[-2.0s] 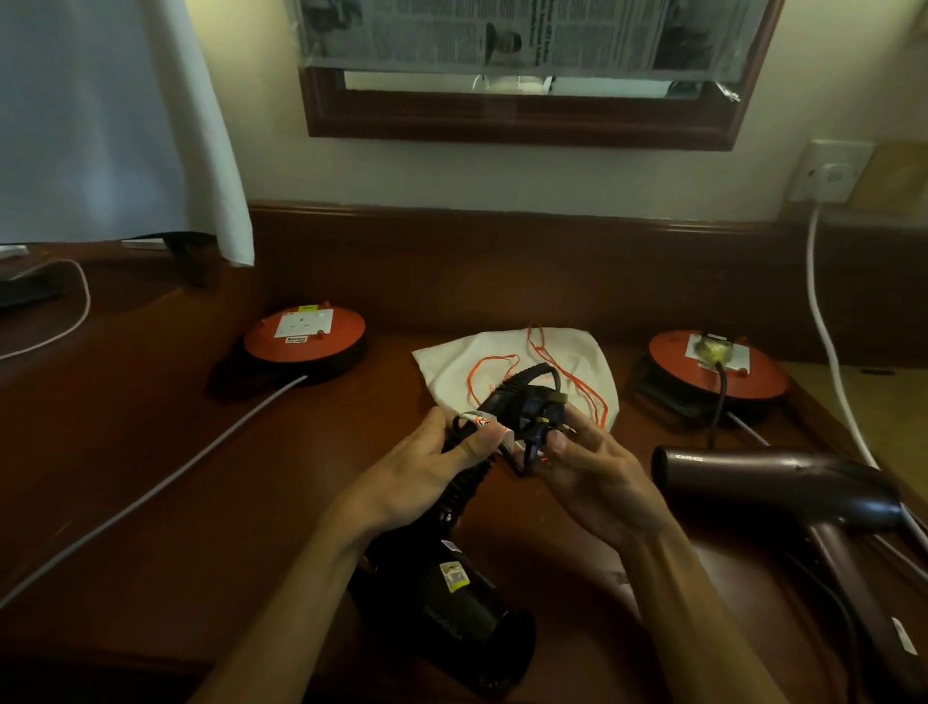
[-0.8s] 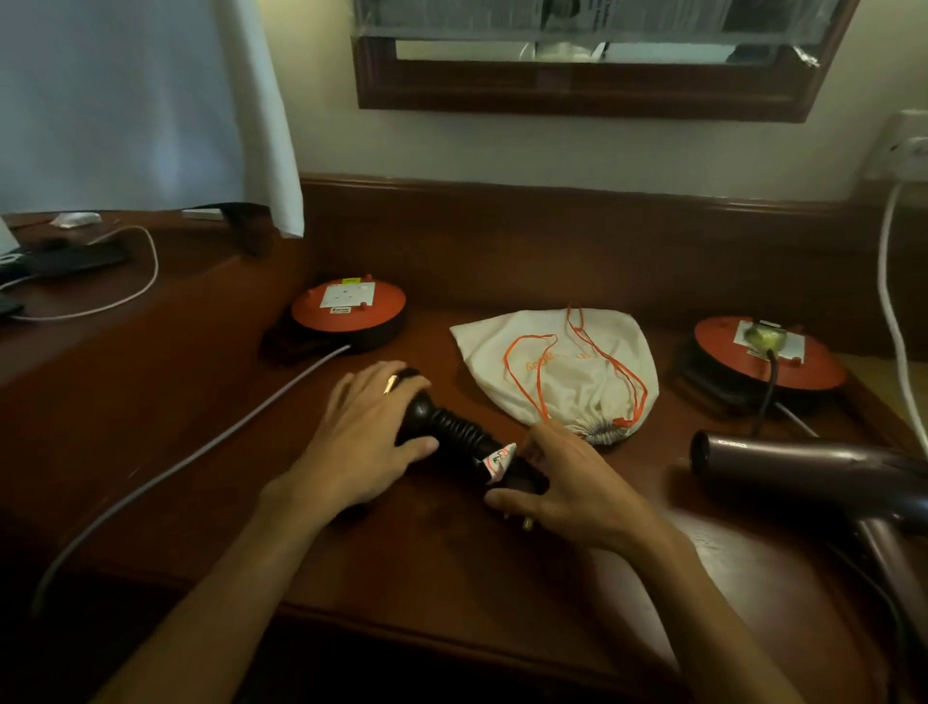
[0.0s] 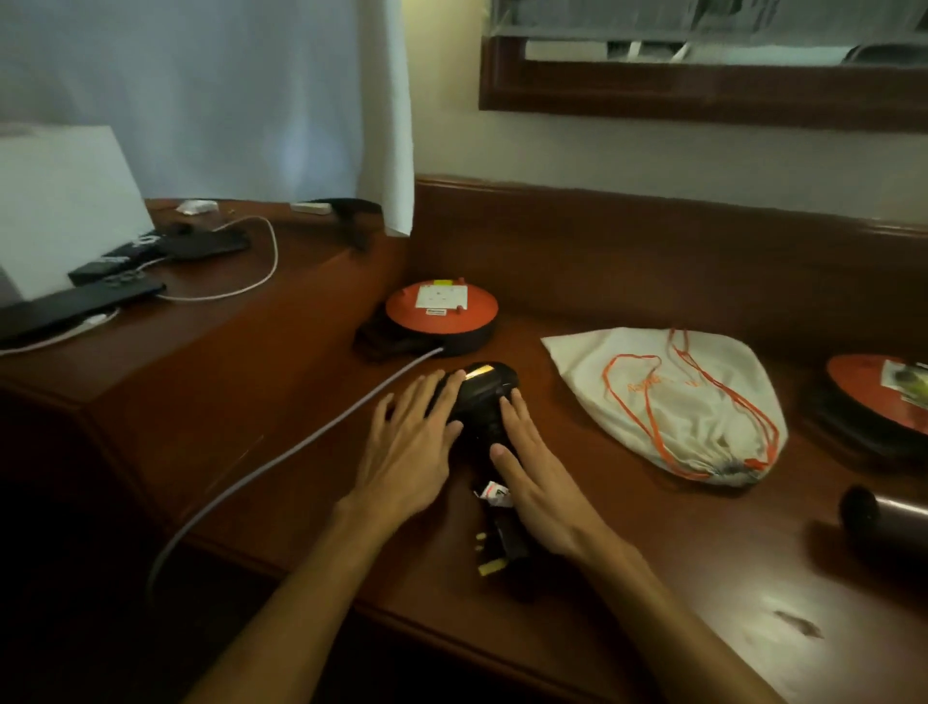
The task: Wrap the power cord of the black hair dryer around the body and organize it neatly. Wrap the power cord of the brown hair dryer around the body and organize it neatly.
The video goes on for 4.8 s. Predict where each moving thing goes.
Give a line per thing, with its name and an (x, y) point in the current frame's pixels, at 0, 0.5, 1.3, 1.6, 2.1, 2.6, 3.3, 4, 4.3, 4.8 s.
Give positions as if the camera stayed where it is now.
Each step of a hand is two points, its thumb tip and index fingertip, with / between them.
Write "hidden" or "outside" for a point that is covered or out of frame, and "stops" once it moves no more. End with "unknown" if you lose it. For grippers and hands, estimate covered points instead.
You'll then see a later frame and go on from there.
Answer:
black hair dryer: (480, 418) (462, 388) stops
white drawstring bag with orange cord: (674, 396) (674, 396) (671, 396) (658, 391) stops
left hand: (455, 418)/(455, 367) (438, 379)/(464, 332) (705, 453)/(666, 421) (656, 422)/(628, 379) outside/(913, 380) outside/(922, 362) (914, 427)/(871, 350) (917, 426)/(870, 356) (892, 415)/(855, 354) (904, 443)/(898, 386)
right hand: (494, 444)/(503, 394) (450, 395)/(483, 365) (725, 486)/(724, 479) (746, 499)/(745, 449) outside outside (924, 357)/outside (927, 344)/outside (909, 361)/outside (888, 424)/(891, 388)

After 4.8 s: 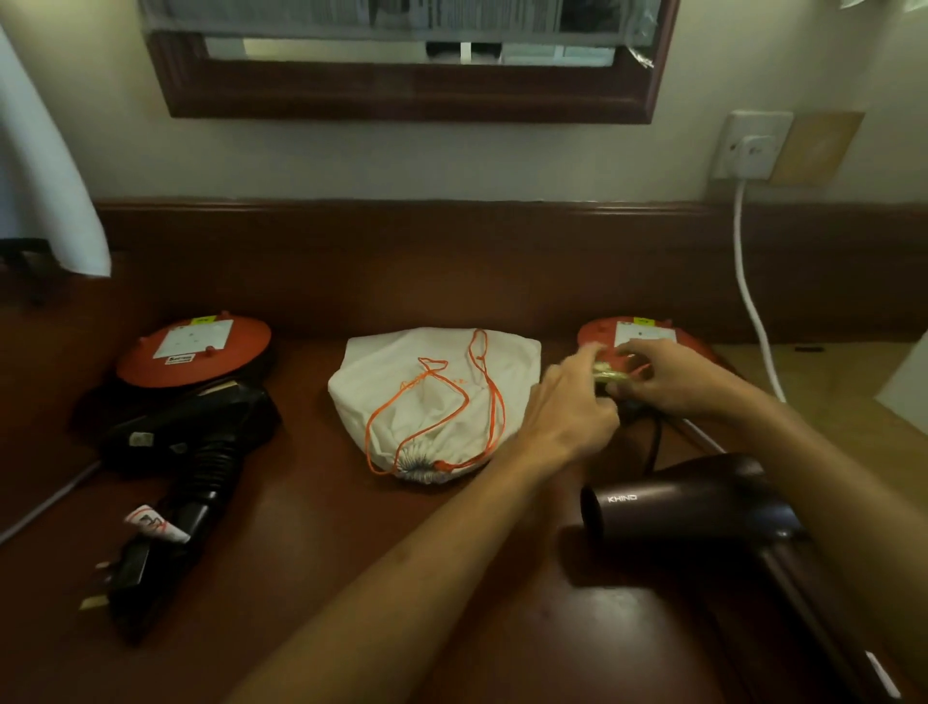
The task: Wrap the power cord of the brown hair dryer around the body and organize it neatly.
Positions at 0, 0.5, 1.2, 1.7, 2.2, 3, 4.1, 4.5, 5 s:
brown hair dryer: (737, 518) (744, 523) (639, 474) (569, 472) (567, 462) (558, 487) (574, 496) (575, 522) (590, 554)
left hand: (610, 406)/(606, 352) (666, 477)/(638, 483) (755, 542)/(786, 459) (629, 448)/(606, 405) (612, 424)/(596, 397) (597, 465)/(558, 390) (606, 488)/(591, 401) (609, 537)/(600, 421) (627, 576)/(635, 517)
right hand: (608, 387)/(612, 352) (773, 663)/(821, 597) (771, 547)/(761, 485) (787, 412)/(800, 341) (609, 541)/(623, 453) (635, 544)/(625, 540) (649, 566)/(647, 569) (717, 568)/(745, 598) (678, 491)/(677, 523)

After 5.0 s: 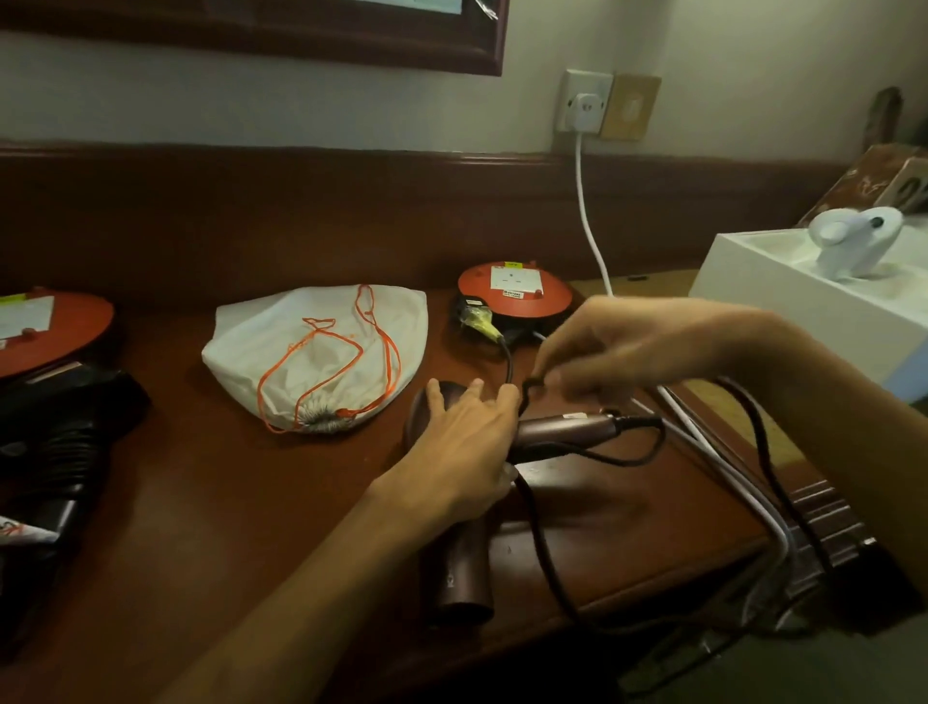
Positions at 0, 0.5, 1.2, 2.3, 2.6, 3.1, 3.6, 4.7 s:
brown hair dryer: (486, 457) (452, 443) (446, 472) (387, 438) (380, 450) (393, 463) (404, 460) (362, 445)
left hand: (515, 464)/(517, 417) (492, 444)/(499, 390) (483, 488)/(495, 412) (417, 441)/(422, 386) (439, 414)/(429, 393) (452, 456)/(450, 411) (472, 450)/(481, 388) (405, 422)/(407, 380)
right hand: (543, 379)/(545, 404) (527, 486)/(518, 501) (524, 456)/(549, 460) (508, 467)/(485, 474) (476, 479)/(463, 493) (486, 441)/(492, 442) (490, 436)/(484, 448) (462, 469)/(463, 476)

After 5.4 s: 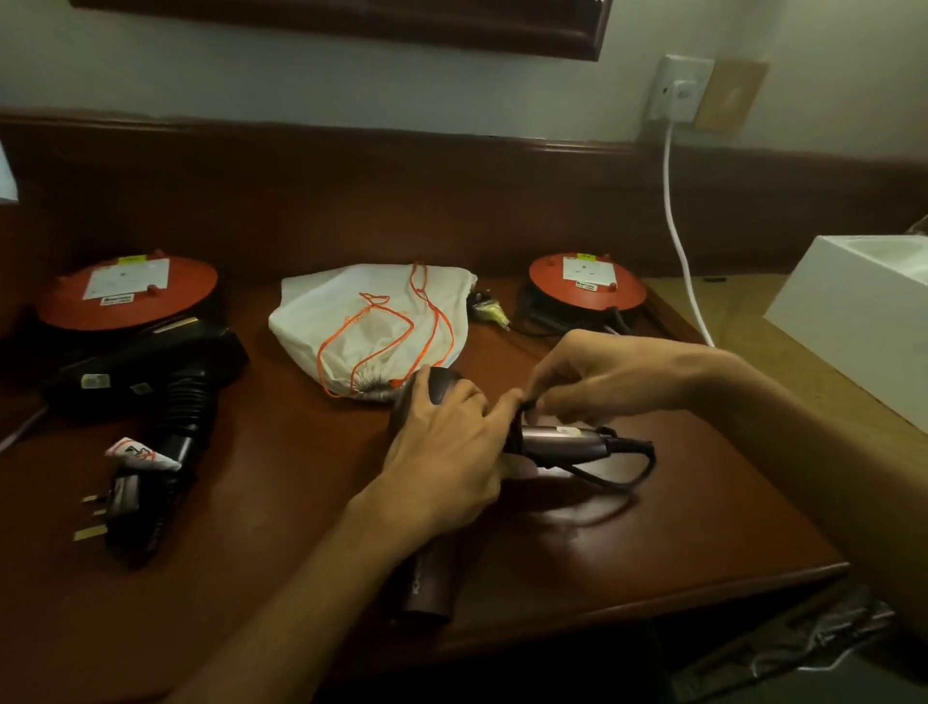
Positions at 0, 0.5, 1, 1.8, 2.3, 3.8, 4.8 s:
brown hair dryer: (457, 450) (440, 432) (426, 442) (444, 477) (424, 446) (406, 452) (402, 462)
left hand: (535, 451)/(520, 382) (480, 411)/(488, 350) (486, 412)/(485, 378) (540, 492)/(513, 371) (496, 416)/(500, 379) (475, 392)/(474, 344) (489, 445)/(478, 383)
right hand: (533, 403)/(533, 422) (543, 438)/(500, 416) (522, 474)/(529, 504) (508, 426)/(539, 430) (524, 468)/(543, 496) (482, 400)/(471, 420) (520, 441)/(529, 439)

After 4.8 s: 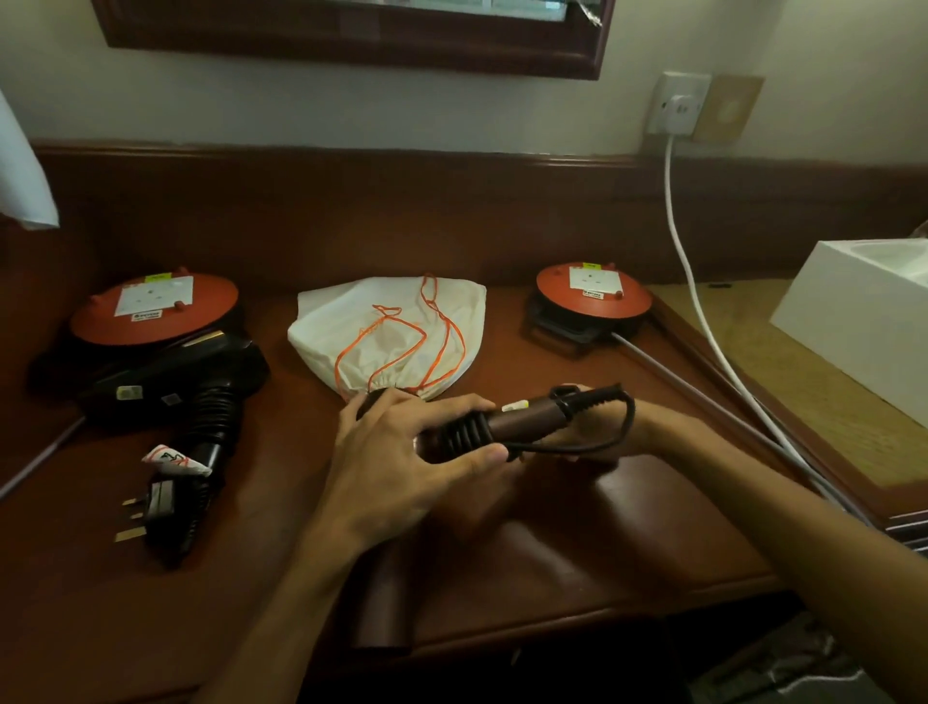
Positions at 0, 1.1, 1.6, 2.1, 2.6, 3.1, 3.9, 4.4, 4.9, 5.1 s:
brown hair dryer: (420, 464) (450, 460) (431, 453) (430, 445) (410, 429) (393, 432) (402, 428) stops
left hand: (504, 446)/(492, 388) (555, 474)/(533, 428) (541, 456)/(538, 389) (550, 460)/(516, 411) (508, 423)/(489, 395) (533, 454)/(531, 370) (561, 430)/(552, 369) (562, 426)/(551, 377) (550, 432)/(555, 376) (552, 419)/(549, 371)
right hand: (532, 445)/(541, 442) (548, 420)/(560, 421) (556, 426)/(535, 395) (576, 448)/(561, 398) (551, 427)/(555, 349) (537, 432)/(553, 364) (557, 440)/(557, 389) (559, 429)/(551, 378) (565, 439)/(557, 388) (553, 424)/(553, 372)

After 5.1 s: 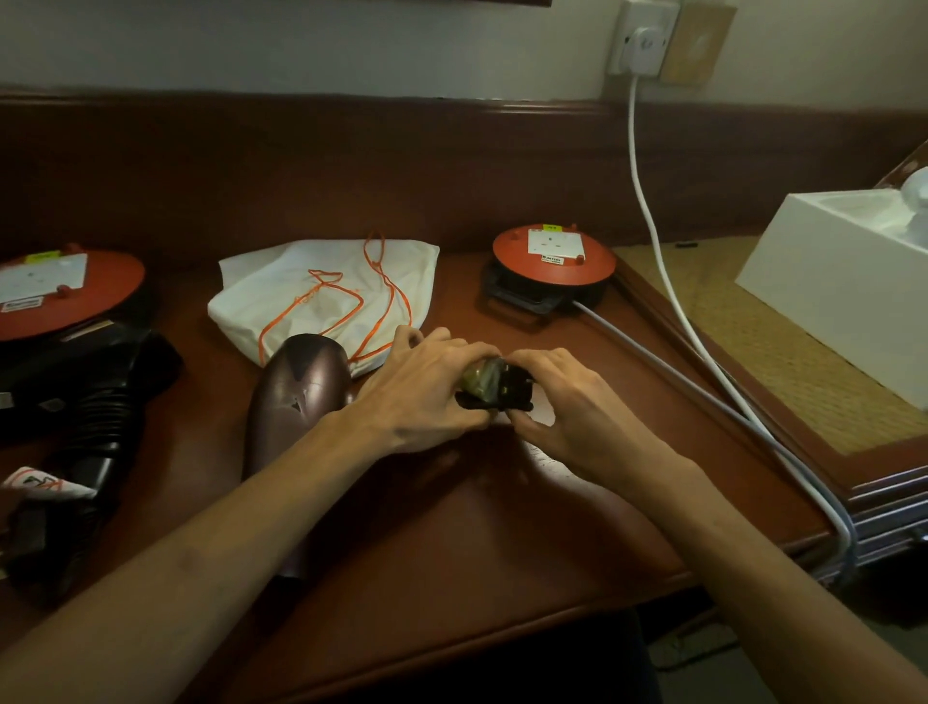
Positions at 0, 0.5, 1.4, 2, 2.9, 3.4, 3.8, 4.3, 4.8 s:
left hand: (501, 405)/(500, 350) (517, 432)/(505, 376) (486, 402)/(496, 375) (488, 380)/(499, 356) (509, 385)/(503, 378) (488, 388)/(504, 377) (456, 355)/(471, 351) (458, 381)/(450, 390) (454, 384)/(447, 360)
right hand: (503, 411)/(502, 351) (509, 416)/(507, 381) (525, 408)/(525, 385) (512, 383)/(512, 378) (528, 379)/(513, 393) (526, 395)/(511, 380) (505, 432)/(500, 387) (500, 438)/(501, 383) (501, 427)/(497, 394)

